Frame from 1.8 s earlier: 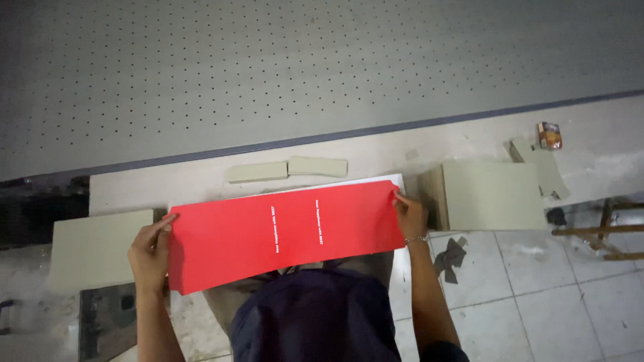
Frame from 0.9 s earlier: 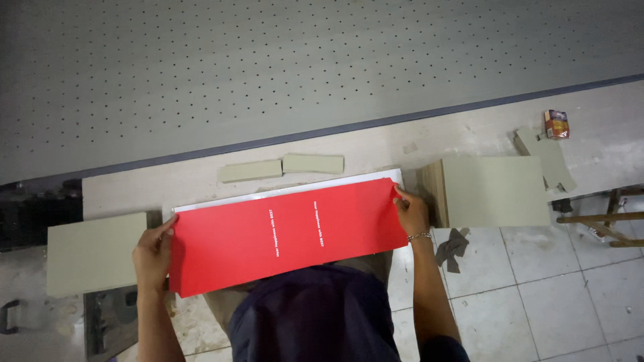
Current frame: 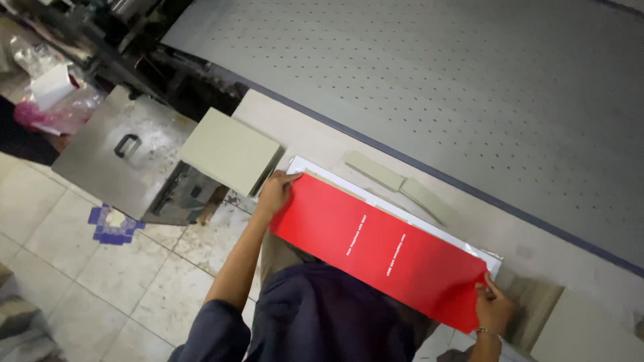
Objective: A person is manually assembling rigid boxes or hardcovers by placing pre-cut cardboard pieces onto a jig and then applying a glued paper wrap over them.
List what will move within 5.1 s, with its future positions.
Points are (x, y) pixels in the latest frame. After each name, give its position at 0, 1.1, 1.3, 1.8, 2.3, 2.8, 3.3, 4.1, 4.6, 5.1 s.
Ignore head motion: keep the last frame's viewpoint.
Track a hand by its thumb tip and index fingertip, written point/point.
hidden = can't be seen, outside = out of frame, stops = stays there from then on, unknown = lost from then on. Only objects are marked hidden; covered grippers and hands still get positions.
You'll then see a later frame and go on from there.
red printed paper wrap: (377, 249) (377, 247) (377, 245) (374, 245) (377, 241) (375, 237) (374, 242) (374, 240) (384, 211) (521, 137)
left hand: (286, 185)/(302, 172) (286, 183)/(303, 173) (298, 182)/(301, 173) (340, 218)/(338, 190) (330, 204)/(325, 176) (380, 248)/(381, 224) (333, 200)/(326, 172) (350, 257)/(369, 259) (286, 162)/(285, 160) (422, 58)/(393, 50)
right hand: (478, 282)/(486, 274) (478, 285)/(485, 278) (476, 282)/(482, 281) (469, 281)/(483, 276) (336, 224)/(348, 204) (446, 256)/(475, 245) (379, 234)/(392, 230) (376, 280)/(370, 254) (496, 286)/(497, 276) outside

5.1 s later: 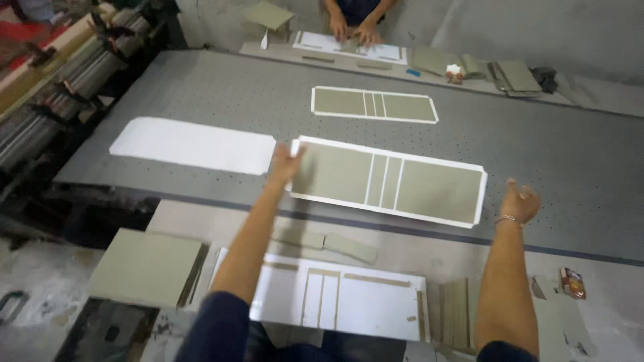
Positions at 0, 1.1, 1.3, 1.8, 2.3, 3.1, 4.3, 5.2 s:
red printed paper wrap: (387, 182) (473, 195) (473, 195) (473, 195) (473, 195) (473, 195) hidden hidden
large grey cardboard panel: (533, 322) (523, 324) (515, 327) (527, 330) (435, 317) (382, 312) (381, 312) (377, 309)
large grey cardboard panel: (146, 266) (146, 266) (146, 266) (146, 266) (146, 266) (146, 266) (193, 289) (254, 294)
left hand: (304, 146)/(282, 144) (270, 317)/(261, 288) (270, 323)/(262, 291) (272, 322)/(265, 289) (274, 320)/(265, 289) (261, 307)/(257, 287) (227, 319)/(236, 298) (297, 298)/(295, 284)
right hand: (510, 181)/(525, 186) outside/(494, 323) (491, 361)/(488, 332) (507, 361)/(493, 338) (408, 350)/(397, 331) (352, 343)/(343, 326) (345, 355)/(344, 315) (347, 297)/(350, 282)

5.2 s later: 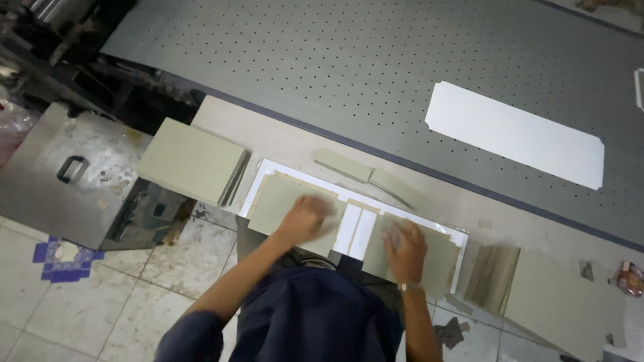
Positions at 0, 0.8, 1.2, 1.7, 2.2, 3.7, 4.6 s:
narrow cardboard spine strip: (343, 166) (343, 212) (349, 227) (349, 230) (353, 231) (346, 233) (346, 233)
narrow cardboard spine strip: (396, 188) (380, 221) (366, 232) (366, 231) (368, 236) (363, 239) (363, 239)
left hand: (335, 224)/(334, 211) (341, 228)/(343, 212) (347, 245)/(348, 227) (349, 243)/(348, 225) (349, 243)/(352, 220) (337, 246)/(331, 207) (331, 234)/(337, 209)
right hand: (385, 236)/(391, 222) (377, 237)/(389, 223) (352, 248)/(367, 235) (354, 246)/(366, 232) (356, 240)/(370, 217) (374, 246)/(400, 218) (368, 243)/(376, 219)

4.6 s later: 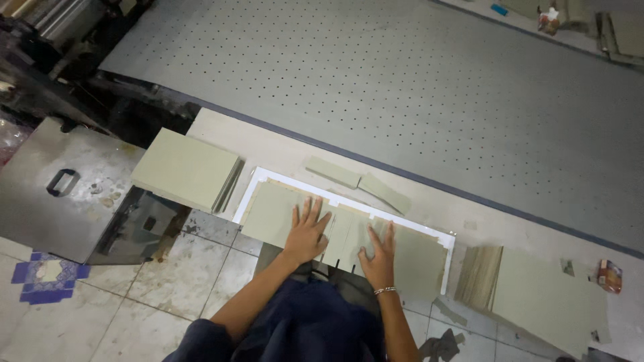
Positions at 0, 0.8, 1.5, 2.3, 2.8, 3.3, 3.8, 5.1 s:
left hand: (326, 239)/(331, 214) (338, 244)/(340, 222) (321, 225)/(316, 198) (302, 204)/(292, 186) stops
right hand: (362, 247)/(369, 223) (353, 246)/(359, 226) (391, 247)/(431, 230) (388, 248)/(427, 234) (389, 250)/(426, 235) (387, 252)/(425, 236) (386, 251)/(423, 235) (385, 251)/(413, 233)

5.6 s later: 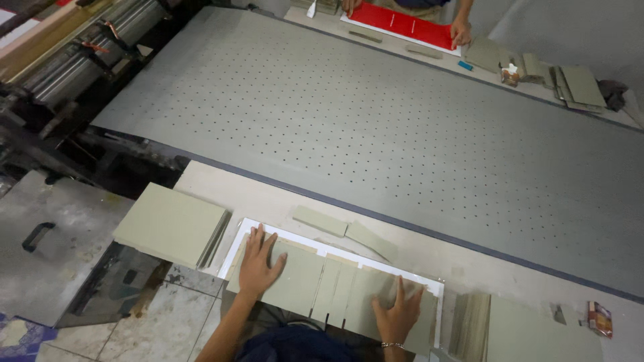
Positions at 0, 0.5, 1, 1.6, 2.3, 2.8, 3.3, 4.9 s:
right hand: (373, 299)/(400, 277) (365, 285)/(396, 271) (360, 284)/(393, 269) (365, 284)/(394, 270) (369, 282)/(398, 268) stops

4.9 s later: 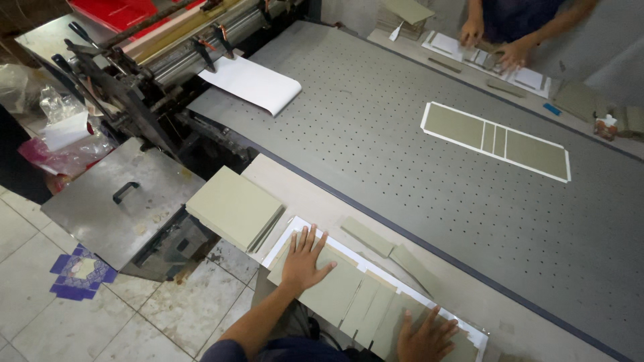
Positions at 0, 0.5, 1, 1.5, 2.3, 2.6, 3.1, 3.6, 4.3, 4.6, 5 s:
red printed paper wrap: (252, 83) (252, 83) (252, 83) (252, 83) (277, 135) (241, 189) (448, 310) (408, 303) (424, 313) (425, 313) (412, 308)
left hand: (336, 263)/(326, 231) (334, 266)/(326, 234) (335, 267)/(326, 234) (335, 264)/(324, 231) (325, 264)/(320, 233) (319, 233)/(293, 204) (308, 206)/(311, 185) (284, 230)/(288, 227) (293, 237)/(303, 229) stops
right hand: (408, 312)/(441, 309) (419, 319)/(445, 310) (385, 257)/(388, 249) (329, 175)/(340, 145) (335, 180)/(331, 166) (346, 215)/(339, 212) (614, 293)/(633, 319) (469, 354)/(466, 346) (472, 361)/(475, 358) stops

